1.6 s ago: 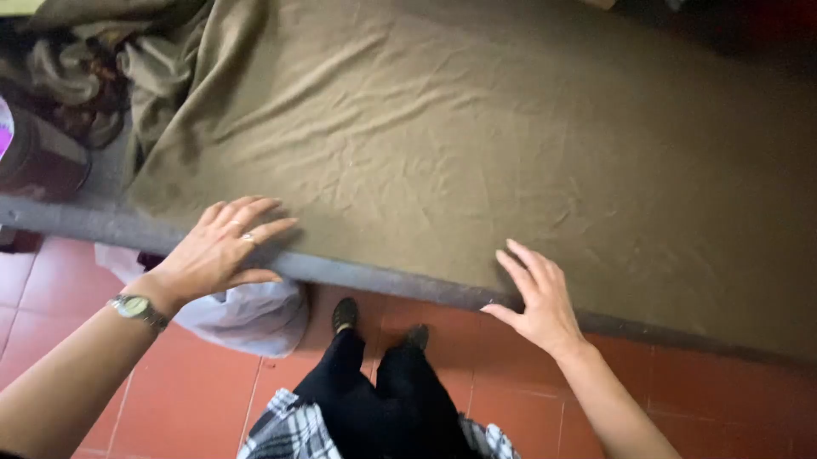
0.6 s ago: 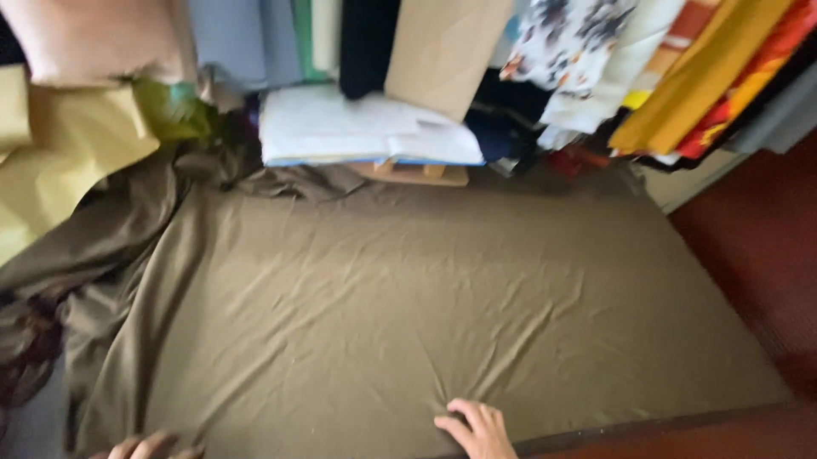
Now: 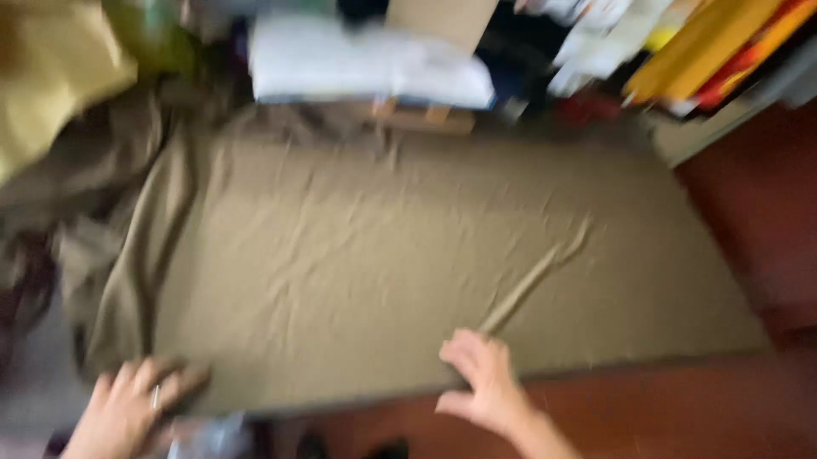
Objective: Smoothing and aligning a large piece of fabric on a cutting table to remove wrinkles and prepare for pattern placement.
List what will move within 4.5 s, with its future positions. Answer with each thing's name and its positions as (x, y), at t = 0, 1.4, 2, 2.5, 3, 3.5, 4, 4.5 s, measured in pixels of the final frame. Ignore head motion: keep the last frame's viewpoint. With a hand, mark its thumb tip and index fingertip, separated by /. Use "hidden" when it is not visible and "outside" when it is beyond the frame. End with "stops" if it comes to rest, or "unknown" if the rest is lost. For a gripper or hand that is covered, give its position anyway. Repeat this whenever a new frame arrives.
large olive-brown fabric: (383, 255) (405, 231) (441, 251) (455, 247) (517, 233) (554, 231) (620, 253) (589, 253)
left hand: (200, 433)/(202, 371) (295, 327)/(281, 284) (510, 367)/(522, 346) (501, 377)/(515, 356) unknown
right hand: (439, 410)/(446, 353) (606, 386)/(619, 334) (633, 375)/(627, 328) (636, 375)/(636, 336) (720, 377)/(726, 324) (744, 361)/(747, 312) (758, 366)/(750, 325) (741, 358)/(740, 326)

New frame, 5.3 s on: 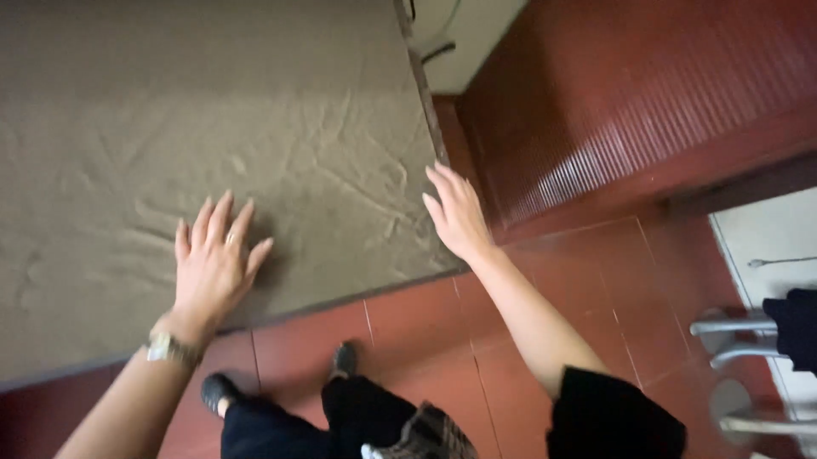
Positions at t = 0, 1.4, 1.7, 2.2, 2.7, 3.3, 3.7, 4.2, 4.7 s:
large olive-brown fabric: (179, 153) (144, 155) (186, 176) (224, 173) (246, 185) (261, 200) (255, 200) (258, 206) (205, 222)
left hand: (272, 246)/(253, 207) (299, 261)/(278, 212) (299, 264)/(278, 215) (319, 264)/(303, 218) (338, 321)/(343, 285) (293, 334)/(280, 284) (293, 330)/(279, 288) (274, 330)/(276, 319) (251, 337)/(263, 332)
right hand: (426, 197)/(427, 172) (405, 211)/(406, 179) (421, 217)/(422, 186) (406, 234)/(403, 202) (454, 275)/(450, 254) (453, 288)/(445, 254) (452, 287)/(449, 257) (463, 279)/(463, 275) (464, 279)/(458, 277)

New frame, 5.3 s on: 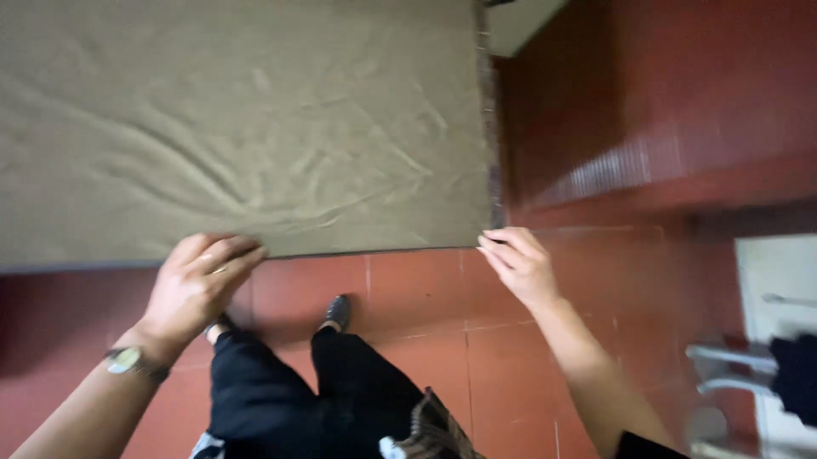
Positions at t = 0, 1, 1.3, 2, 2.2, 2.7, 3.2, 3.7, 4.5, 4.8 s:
large olive-brown fabric: (223, 115) (64, 102) (28, 105) outside outside outside outside outside outside outside
left hand: (247, 264)/(262, 258) (68, 277)/(63, 235) (42, 277)/(41, 244) (19, 275)/(25, 245) (26, 204)/(11, 155) (23, 222)/(5, 145) outside outside outside outside
right hand: (484, 248)/(480, 242) (229, 271)/(206, 222) (229, 268)/(209, 226) (211, 256)/(197, 217) (193, 163)/(193, 130) (119, 211)/(112, 142) (105, 286)/(72, 202) (110, 282)/(68, 201) (29, 215)/outside outside

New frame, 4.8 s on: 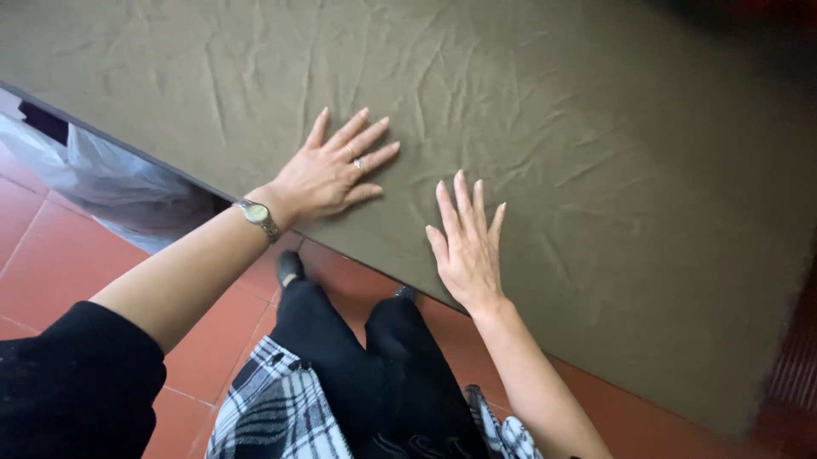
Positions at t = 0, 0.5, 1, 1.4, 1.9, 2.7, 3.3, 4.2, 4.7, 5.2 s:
large olive-brown fabric: (447, 128) (349, 92) (323, 98) (324, 98) (288, 68) outside outside outside outside outside
left hand: (381, 192)/(398, 148) (219, 204)/(243, 161) (193, 194)/(218, 150) (194, 194)/(216, 154) (165, 148)/(184, 104) outside outside (6, 21)/outside outside outside
right hand: (433, 230)/(440, 188) (333, 262)/(352, 199) (327, 259)/(344, 206) (332, 255)/(345, 212) (315, 190)/(323, 148) (240, 162)/(248, 108) (273, 133)/(277, 79) (214, 34)/outside (268, 89)/(299, 56) (258, 91)/(281, 47)

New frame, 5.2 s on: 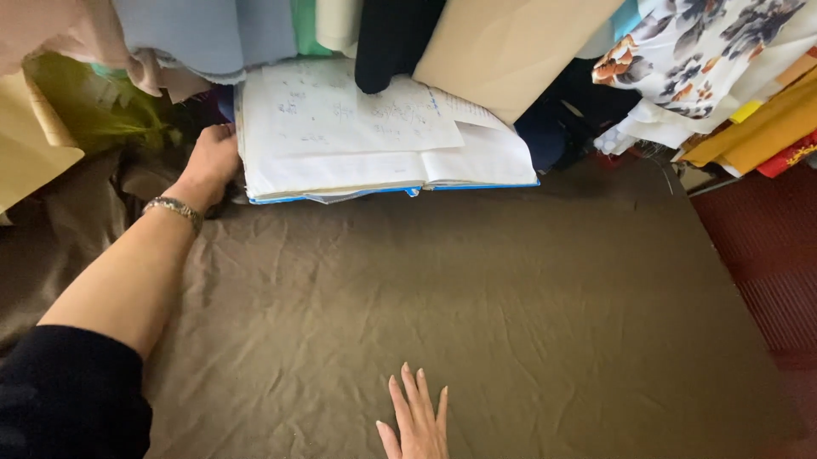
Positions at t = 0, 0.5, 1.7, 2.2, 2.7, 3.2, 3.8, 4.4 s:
large olive-brown fabric: (408, 325) (411, 322) (411, 326) (408, 320) (407, 320) (395, 328) (380, 374) (367, 405)
left hand: (252, 137)/(252, 150) (275, 166)/(269, 153) (271, 240)/(249, 208) (246, 221)/(223, 203) (275, 223)/(252, 196) (272, 239)/(254, 209) (227, 425)/(210, 375) outside
right hand: (380, 423)/(392, 380) (379, 422)/(392, 378) (401, 412)/(416, 369) (402, 412)/(416, 372) (442, 328)/(446, 298) (440, 261)/(445, 237) (421, 368)/(422, 332) outside/(388, 451)

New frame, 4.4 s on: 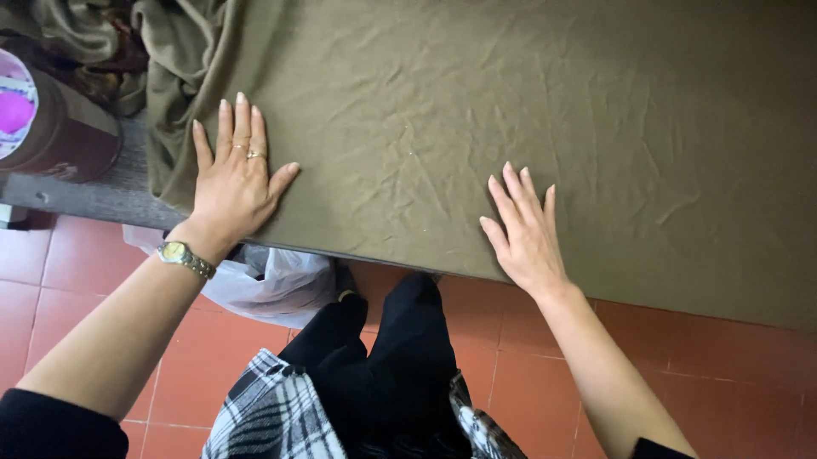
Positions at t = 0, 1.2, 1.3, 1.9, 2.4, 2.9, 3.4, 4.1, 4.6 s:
large olive-brown fabric: (485, 121) (470, 126) (467, 126) (464, 121) (461, 110) (459, 117) (453, 120) (454, 123) (455, 130)
left hand: (296, 167)/(257, 112) (299, 259)/(306, 217) (300, 260)/(306, 218) (281, 228)/(272, 180) (182, 140)/(175, 106) (171, 146)/(177, 127) (236, 206)/(230, 194) (271, 245)/(280, 246) (330, 256)/(334, 250)
right hand: (484, 218)/(490, 179) (432, 277)/(431, 227) (433, 277)/(431, 228) (441, 246)/(447, 199) (390, 219)/(385, 178) (391, 220)/(385, 178) (389, 252)/(387, 217) (402, 266)/(394, 258) (401, 265)/(395, 260)

